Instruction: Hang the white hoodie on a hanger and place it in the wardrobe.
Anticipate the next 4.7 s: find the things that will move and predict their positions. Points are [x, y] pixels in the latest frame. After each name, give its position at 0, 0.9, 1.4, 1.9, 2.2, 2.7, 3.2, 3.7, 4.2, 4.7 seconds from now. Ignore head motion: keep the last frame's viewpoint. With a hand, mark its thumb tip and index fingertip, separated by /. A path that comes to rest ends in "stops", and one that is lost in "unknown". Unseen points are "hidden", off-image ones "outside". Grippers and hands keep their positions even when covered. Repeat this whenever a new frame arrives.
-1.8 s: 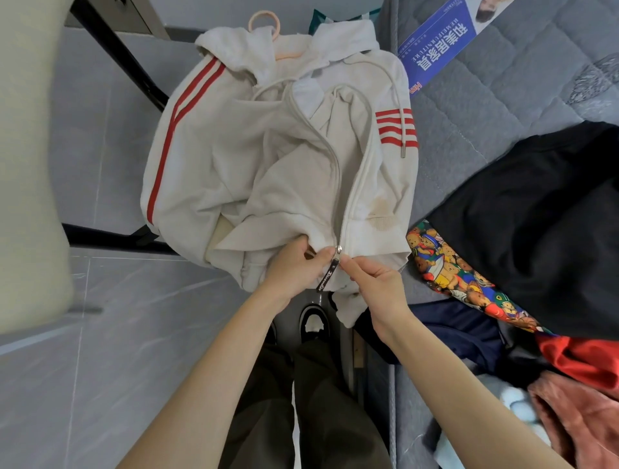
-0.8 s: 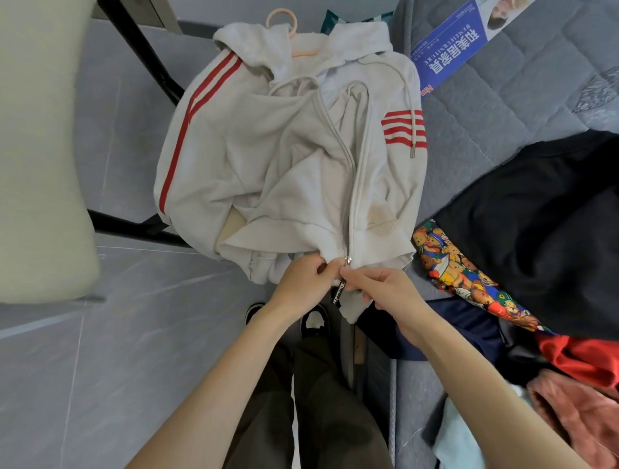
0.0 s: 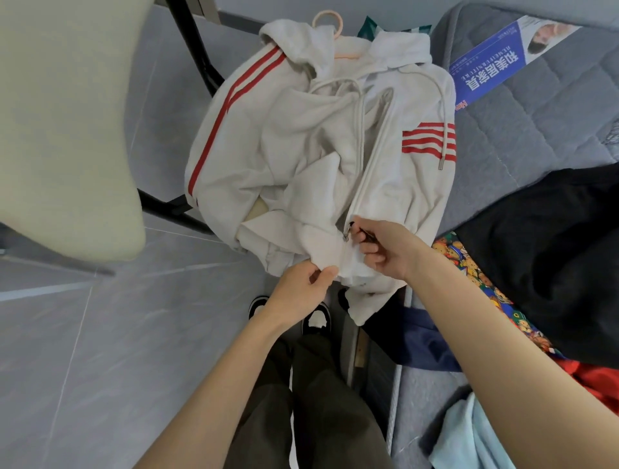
white hoodie with red stripes: [327, 164] [319, 164] [307, 145] [320, 145] [333, 144] [333, 135] [331, 130] [341, 146] [332, 151] [336, 99]
pale pink hanger: [337, 41] [337, 41] [337, 41] [337, 41] [337, 41] [337, 41] [337, 41] [337, 41] [337, 41] outside
left hand: [333, 264]/[322, 288] [313, 247]/[299, 267] [323, 176]/[309, 174] [300, 214]/[292, 224] [336, 108]/[313, 107] [336, 159]/[321, 177] [342, 140]/[314, 149] [337, 129]/[329, 144] [328, 129]/[325, 138] outside/[314, 27]
right hand: [350, 220]/[354, 229] [345, 175]/[344, 189] [317, 165]/[329, 182] [346, 78]/[346, 88] [331, 71]/[342, 81] [341, 74]/[349, 78] [352, 49]/[351, 58] [370, 29]/[374, 40] [334, 57]/[346, 69] outside/[381, 23]

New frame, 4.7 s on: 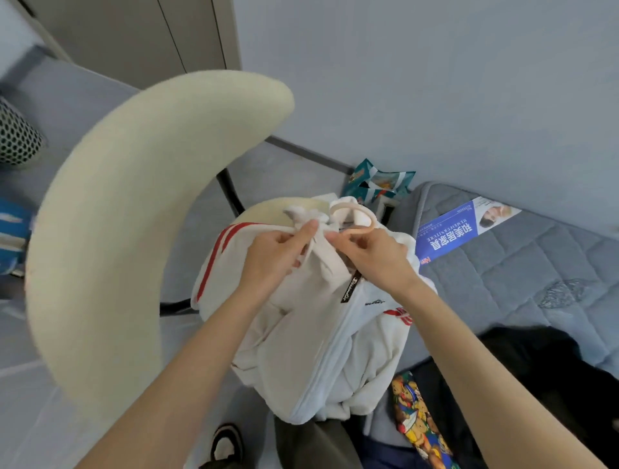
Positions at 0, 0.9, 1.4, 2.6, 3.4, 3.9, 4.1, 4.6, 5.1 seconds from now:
white hoodie with red stripes: [314, 309] outside hidden hidden hidden hidden hidden hidden hidden
pale pink hanger: [353, 230] outside hidden hidden hidden hidden hidden hidden hidden
left hand: [314, 217]/[309, 249] outside unknown
right hand: [327, 229]/[352, 261] outside unknown

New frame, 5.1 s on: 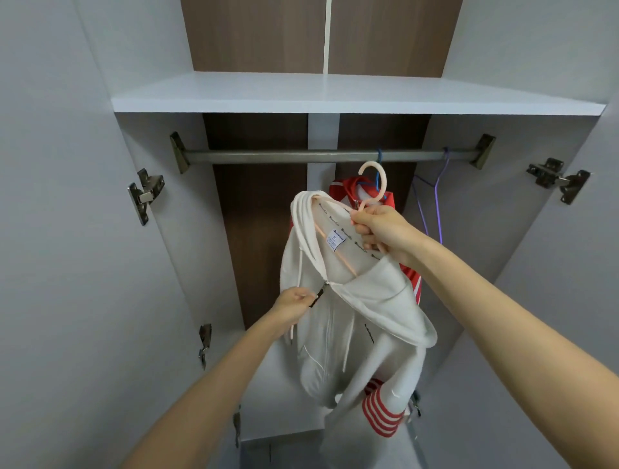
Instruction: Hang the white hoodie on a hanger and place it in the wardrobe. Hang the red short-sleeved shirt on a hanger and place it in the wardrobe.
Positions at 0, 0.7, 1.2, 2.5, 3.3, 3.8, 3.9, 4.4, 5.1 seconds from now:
white hoodie with red stripes: [350, 324] [344, 296] [323, 269] [327, 284] [327, 284] [327, 284] [327, 284] [327, 284] hidden
pale pink hanger: [361, 209] [338, 192] [326, 180] [325, 179] [325, 179] [325, 179] [325, 179] hidden hidden
purple hanger: [432, 198] [432, 198] [432, 198] [432, 198] [448, 206] [489, 269] [508, 305] outside hidden
left hand: [313, 294]/[312, 292] [338, 216]/[341, 223] [334, 213]/[330, 209] [405, 208]/[399, 188] [392, 209]/[380, 185] [444, 252]/[446, 215] [466, 280]/[469, 239] outside unknown
right hand: [350, 213]/[350, 226] [338, 194]/[328, 199] [326, 180]/[318, 184] [445, 213]/[453, 205] [450, 183]/[450, 176] [504, 255]/[497, 248] [531, 289]/[517, 279] outside unknown

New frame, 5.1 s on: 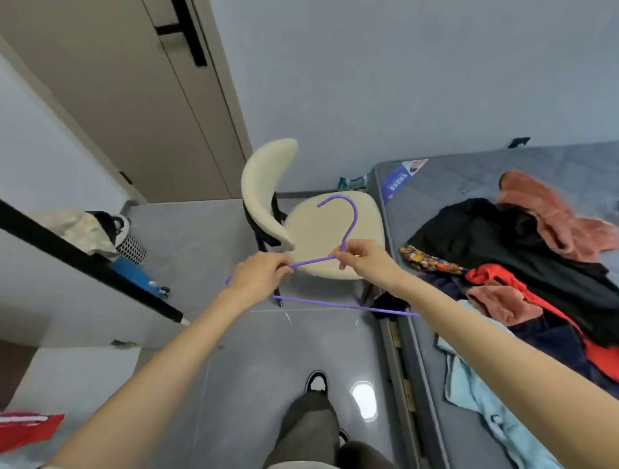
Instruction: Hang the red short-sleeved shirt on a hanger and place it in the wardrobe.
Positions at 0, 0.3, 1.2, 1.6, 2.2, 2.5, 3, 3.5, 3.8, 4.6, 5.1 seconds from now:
purple hanger: [339, 273] [406, 269] [545, 330] [520, 317] [532, 325] [543, 335] [553, 299] [537, 209] [470, 163] [352, 148] [347, 135]
red short-sleeved polo shirt: [527, 295] [527, 295] [527, 295] [527, 295] [538, 301] [537, 309] [540, 258] [491, 188] [430, 165] [285, 145] [312, 108]
left hand: [288, 263]/[288, 269] [356, 245]/[360, 237] [472, 263]/[478, 246] [474, 271]/[475, 250] [492, 276]/[492, 267] [493, 276]/[488, 274] [531, 222]/[536, 222] [473, 119]/[481, 116] [373, 110]/[380, 109] [274, 63]/[276, 67] [293, 24]/[294, 31]
right hand: [334, 252]/[331, 259] [408, 253]/[406, 264] [555, 310]/[544, 323] [515, 295]/[529, 305] [521, 311]/[520, 315] [533, 315]/[530, 323] [539, 277]/[554, 276] [540, 178]/[533, 182] [469, 125]/[463, 133] [324, 149]/[320, 150] [321, 121]/[327, 116]

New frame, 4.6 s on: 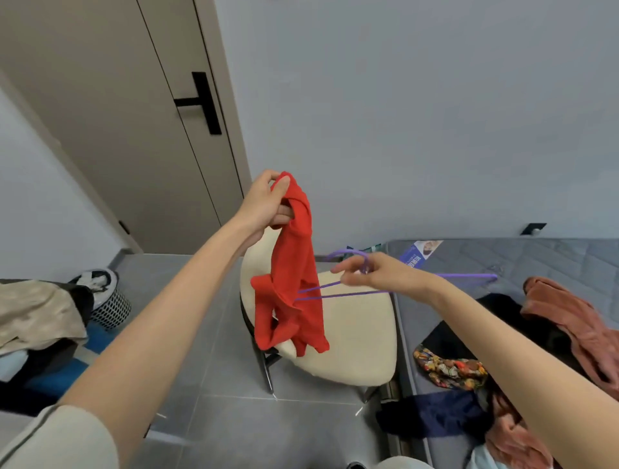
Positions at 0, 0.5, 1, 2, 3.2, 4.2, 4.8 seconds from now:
purple hanger: [372, 280] [366, 259] [419, 264] [403, 249] [448, 287] [432, 275] [446, 215]
red short-sleeved polo shirt: [290, 276] [326, 241] [337, 251] [345, 254] [323, 300] [354, 284] [372, 233]
left hand: [285, 178]/[287, 184] [312, 144]/[312, 151] [299, 144]/[299, 153] [306, 166]/[293, 162] [331, 246]/[345, 248] [385, 218]/[393, 219] [414, 188]/[410, 183]
right hand: [339, 281]/[332, 278] [336, 244]/[342, 234] [401, 210]/[393, 233] [350, 188]/[349, 201] [421, 260]/[421, 257] [413, 226]/[402, 227] [452, 177]/[456, 170]

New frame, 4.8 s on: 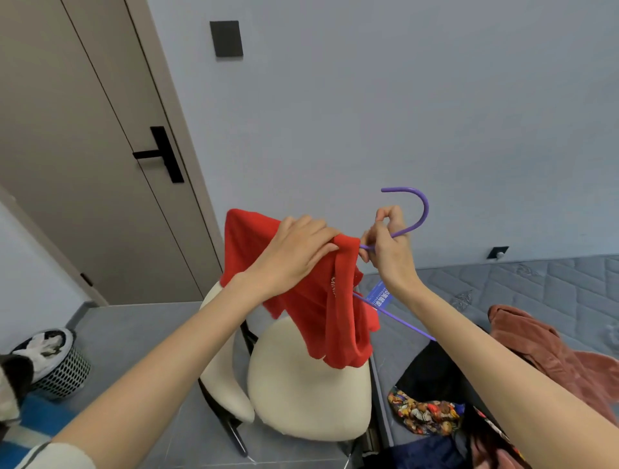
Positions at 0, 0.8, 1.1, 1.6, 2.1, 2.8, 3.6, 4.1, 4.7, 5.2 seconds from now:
purple hanger: [372, 266] [318, 225] [297, 215] [272, 226] [278, 231] [330, 251] [359, 202] [341, 214] [303, 217] [180, 237]
red short-sleeved polo shirt: [309, 285] [281, 302] [280, 288] [292, 294] [310, 307] [309, 313] [333, 290] [310, 301] [316, 322] [229, 343]
left hand: [337, 243]/[337, 235] [302, 218]/[300, 218] [284, 207]/[287, 206] [265, 221]/[270, 225] [272, 235]/[280, 236] [314, 248]/[311, 255] [340, 277]/[338, 271] [281, 224]/[276, 236] [212, 250]/[216, 248] [182, 231]/[183, 266]
right hand: [376, 228]/[376, 222] [345, 243]/[346, 241] [338, 286]/[343, 278] [380, 302]/[377, 289] [403, 285]/[409, 280] [339, 283]/[343, 265] [328, 224]/[340, 223] [390, 226]/[389, 200] [346, 223]/[345, 219] [248, 227]/[244, 218]

